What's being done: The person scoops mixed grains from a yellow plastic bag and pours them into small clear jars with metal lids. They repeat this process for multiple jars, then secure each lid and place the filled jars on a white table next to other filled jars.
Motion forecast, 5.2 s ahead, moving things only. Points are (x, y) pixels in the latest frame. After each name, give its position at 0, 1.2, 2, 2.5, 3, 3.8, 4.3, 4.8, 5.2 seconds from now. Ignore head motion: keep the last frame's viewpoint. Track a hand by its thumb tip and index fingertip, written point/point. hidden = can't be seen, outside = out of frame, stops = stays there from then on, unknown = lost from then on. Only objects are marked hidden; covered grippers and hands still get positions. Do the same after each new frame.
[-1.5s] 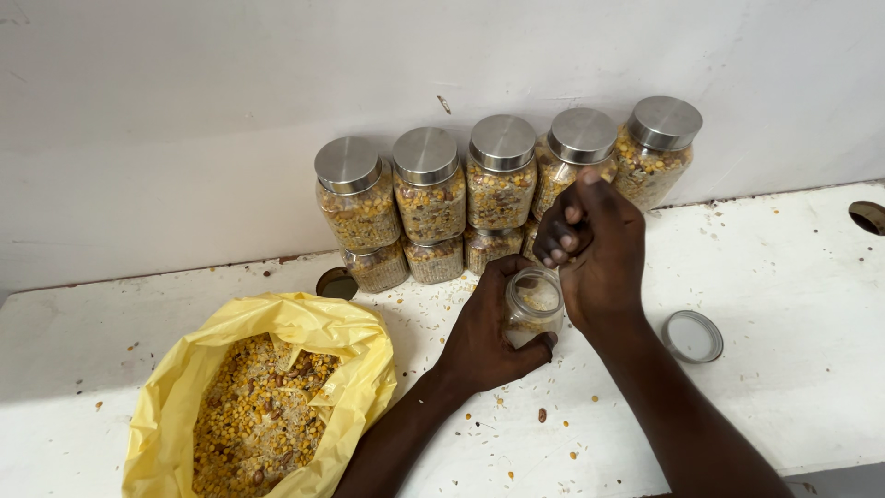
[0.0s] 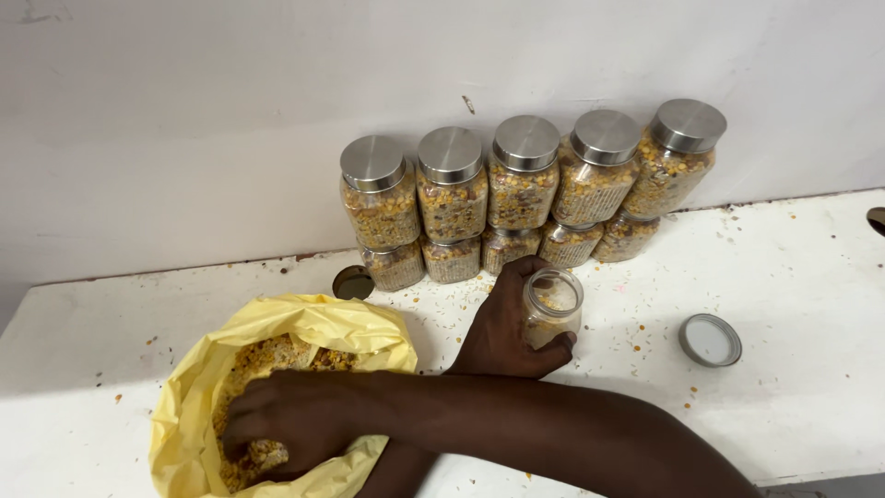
left hand: (569, 343)/(541, 265) (571, 344)/(541, 266) (573, 340)/(545, 267) (569, 350)/(564, 300) (579, 342)/(549, 264) (580, 347)/(550, 272) stops
right hand: (266, 483)/(235, 454) (233, 477)/(256, 456) (303, 327)/(324, 353) (510, 216)/(528, 249) (635, 165)/(634, 194) (659, 164)/(652, 184) (666, 161)/(650, 182) (677, 148)/(659, 195) (682, 148)/(663, 200)

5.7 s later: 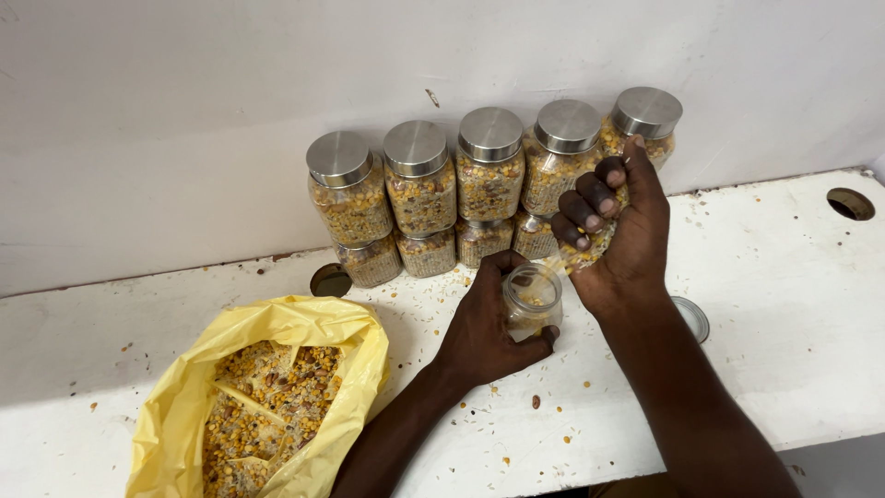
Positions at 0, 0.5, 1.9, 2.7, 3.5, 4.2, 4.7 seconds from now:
right hand: (638, 141)/(619, 185) (637, 139)/(611, 186) (571, 181)/(573, 238) (264, 414)/(281, 394) (268, 456)/(296, 397) (227, 408)/(245, 395) (207, 445)/(225, 384)

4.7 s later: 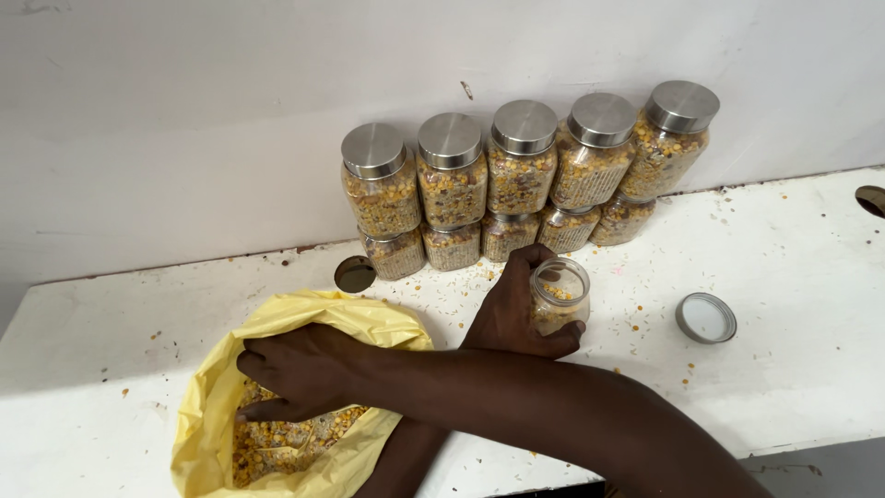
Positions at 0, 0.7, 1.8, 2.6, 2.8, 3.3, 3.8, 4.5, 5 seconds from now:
small clear open jar: (559, 296) (559, 295) (577, 281) (569, 293) stops
right hand: (241, 422)/(257, 364) (257, 424)/(261, 397) (459, 202)/(464, 232) (686, 144)/(658, 168) (684, 142)/(660, 168) (674, 145)/(660, 167) (676, 149)/(659, 167) (658, 165)/(644, 167) (678, 145)/(648, 163)

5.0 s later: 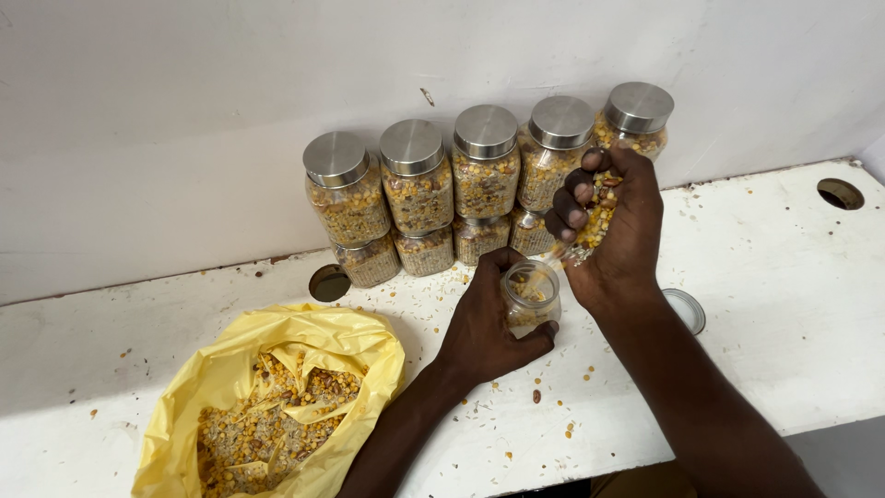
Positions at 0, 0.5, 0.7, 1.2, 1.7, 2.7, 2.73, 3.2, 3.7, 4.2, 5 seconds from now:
yellow plastic bag of mixed grains: (270, 404) (270, 404) (270, 404) (270, 404) (270, 404) (246, 394) (246, 394) (238, 402) (233, 406) (225, 404) (225, 404)
right hand: (624, 147)/(597, 167) (623, 143)/(598, 191) (600, 155)/(594, 197) (597, 149)/(588, 205) (238, 391)/(265, 416) (268, 488)/(206, 452) (266, 490)/(198, 458) outside/(193, 497) (235, 495)/outside (170, 480)/(226, 462) (297, 285)/(310, 319)

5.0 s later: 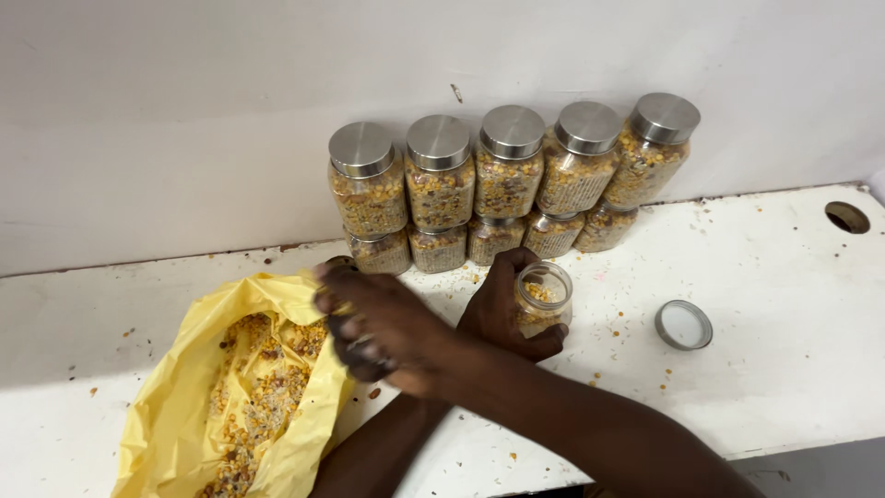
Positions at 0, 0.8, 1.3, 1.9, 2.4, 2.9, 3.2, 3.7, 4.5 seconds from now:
right hand: (321, 271)/(330, 307) (623, 171)/(614, 188) (621, 173)/(609, 185) (610, 175)/(596, 179) (654, 150)/(619, 198) (657, 141)/(635, 187) (664, 143)/(635, 186) (650, 157)/(632, 190) (580, 194)/(586, 246)

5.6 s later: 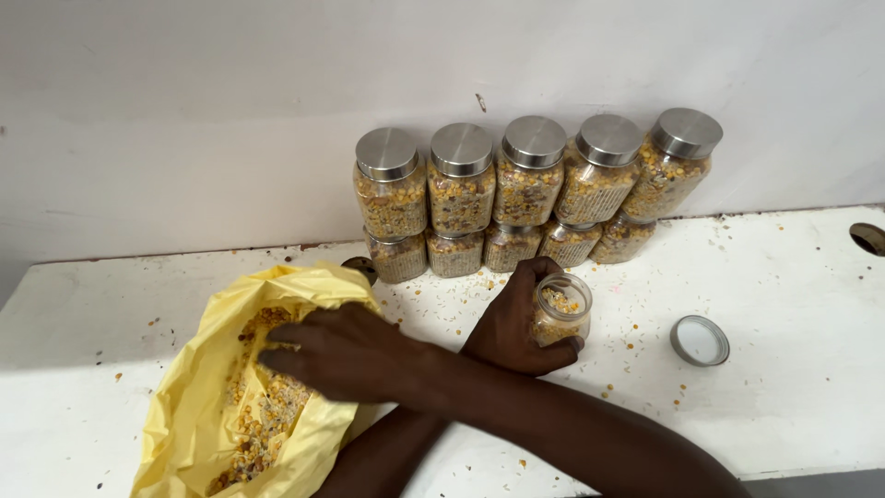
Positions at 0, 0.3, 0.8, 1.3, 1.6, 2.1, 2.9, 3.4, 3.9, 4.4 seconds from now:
left hand: (578, 346)/(554, 273) (578, 347)/(553, 273) (580, 348)/(556, 273) (579, 345)/(556, 274) (580, 350)/(557, 276) (579, 351)/(555, 271) (581, 348)/(552, 272) (586, 352)/(560, 270) (583, 353)/(572, 283) (587, 352)/(556, 273)
right hand: (302, 372)/(269, 362) (288, 347)/(270, 336) (276, 335)/(250, 302) (280, 325)/(239, 289) (232, 467)/(215, 410) (271, 474)/(209, 459) (250, 461)/(273, 436) (236, 349)/(257, 367) (470, 253)/(488, 273) (662, 168)/(657, 192)

